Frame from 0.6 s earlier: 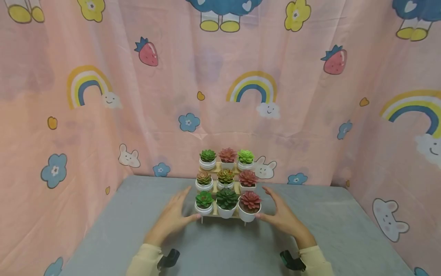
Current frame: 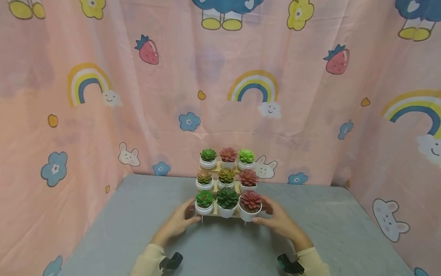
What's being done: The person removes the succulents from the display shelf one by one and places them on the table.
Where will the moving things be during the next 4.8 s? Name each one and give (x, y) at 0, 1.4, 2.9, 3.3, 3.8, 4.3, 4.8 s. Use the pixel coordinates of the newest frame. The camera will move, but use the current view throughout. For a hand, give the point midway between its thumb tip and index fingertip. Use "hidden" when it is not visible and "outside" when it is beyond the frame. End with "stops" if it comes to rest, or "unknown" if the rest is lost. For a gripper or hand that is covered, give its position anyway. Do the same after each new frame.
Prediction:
red succulent in round white pot: (250, 206) (268, 201) (275, 205) stops
right hand: (260, 205) (275, 197) (281, 203) (284, 197) (284, 192) (270, 196) (262, 199)

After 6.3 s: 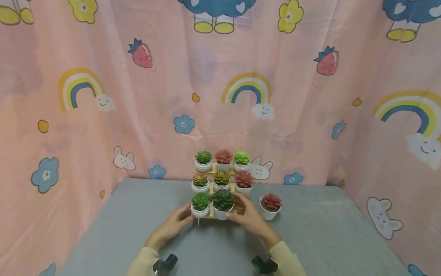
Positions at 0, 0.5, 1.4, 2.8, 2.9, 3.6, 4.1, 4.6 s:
dark green succulent in round white pot: (223, 204) (223, 204) (223, 206) (262, 198) (265, 197) (290, 190) (299, 192) (299, 197)
right hand: (234, 201) (232, 201) (230, 203) (267, 197) (270, 196) (296, 188) (305, 189) (306, 195)

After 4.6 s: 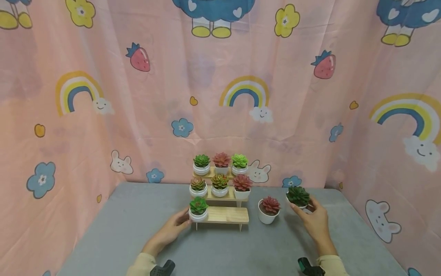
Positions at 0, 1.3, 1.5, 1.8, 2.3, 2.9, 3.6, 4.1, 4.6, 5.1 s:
dark green succulent in round white pot: (298, 199) (292, 211) stops
right hand: (304, 198) (298, 208) (298, 208) (298, 209) (301, 204) (296, 195) (273, 199) (255, 207) (235, 210) (218, 207)

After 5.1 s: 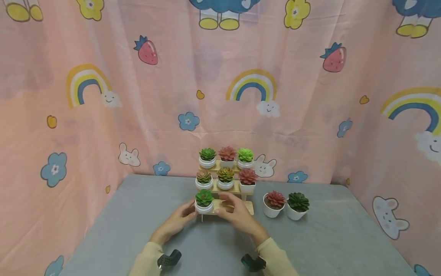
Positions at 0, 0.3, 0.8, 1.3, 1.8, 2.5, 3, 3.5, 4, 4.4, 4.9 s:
bright green succulent in ribbed white pot: (204, 202) (204, 202) (204, 201) (204, 201) (204, 204) (214, 206) (226, 207) (244, 205) (270, 194) (292, 188) (320, 190)
right hand: (223, 201) (216, 200) (210, 198) (208, 201) (209, 204) (219, 205) (230, 207) (248, 205) (273, 193) (295, 187) (322, 189)

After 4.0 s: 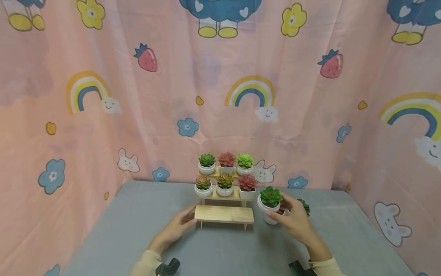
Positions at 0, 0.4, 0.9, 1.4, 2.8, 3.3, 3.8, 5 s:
bright green succulent in ribbed white pot: (270, 200) (292, 194) (320, 196) (321, 211) (321, 217) stops
right hand: (273, 199) (295, 192) (322, 194) (324, 210) (329, 204) (323, 193) (304, 193) (266, 191)

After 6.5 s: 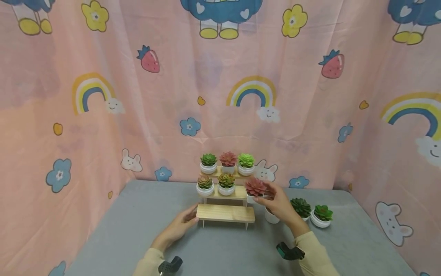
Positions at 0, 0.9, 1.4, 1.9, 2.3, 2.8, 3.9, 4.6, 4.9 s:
red succulent in square white pot: (255, 191) (272, 212) (279, 219) (282, 224) (284, 227) (282, 231) stops
right hand: (261, 187) (277, 209) (285, 215) (289, 220) (290, 224) (289, 228) (292, 212) (267, 194) (260, 191)

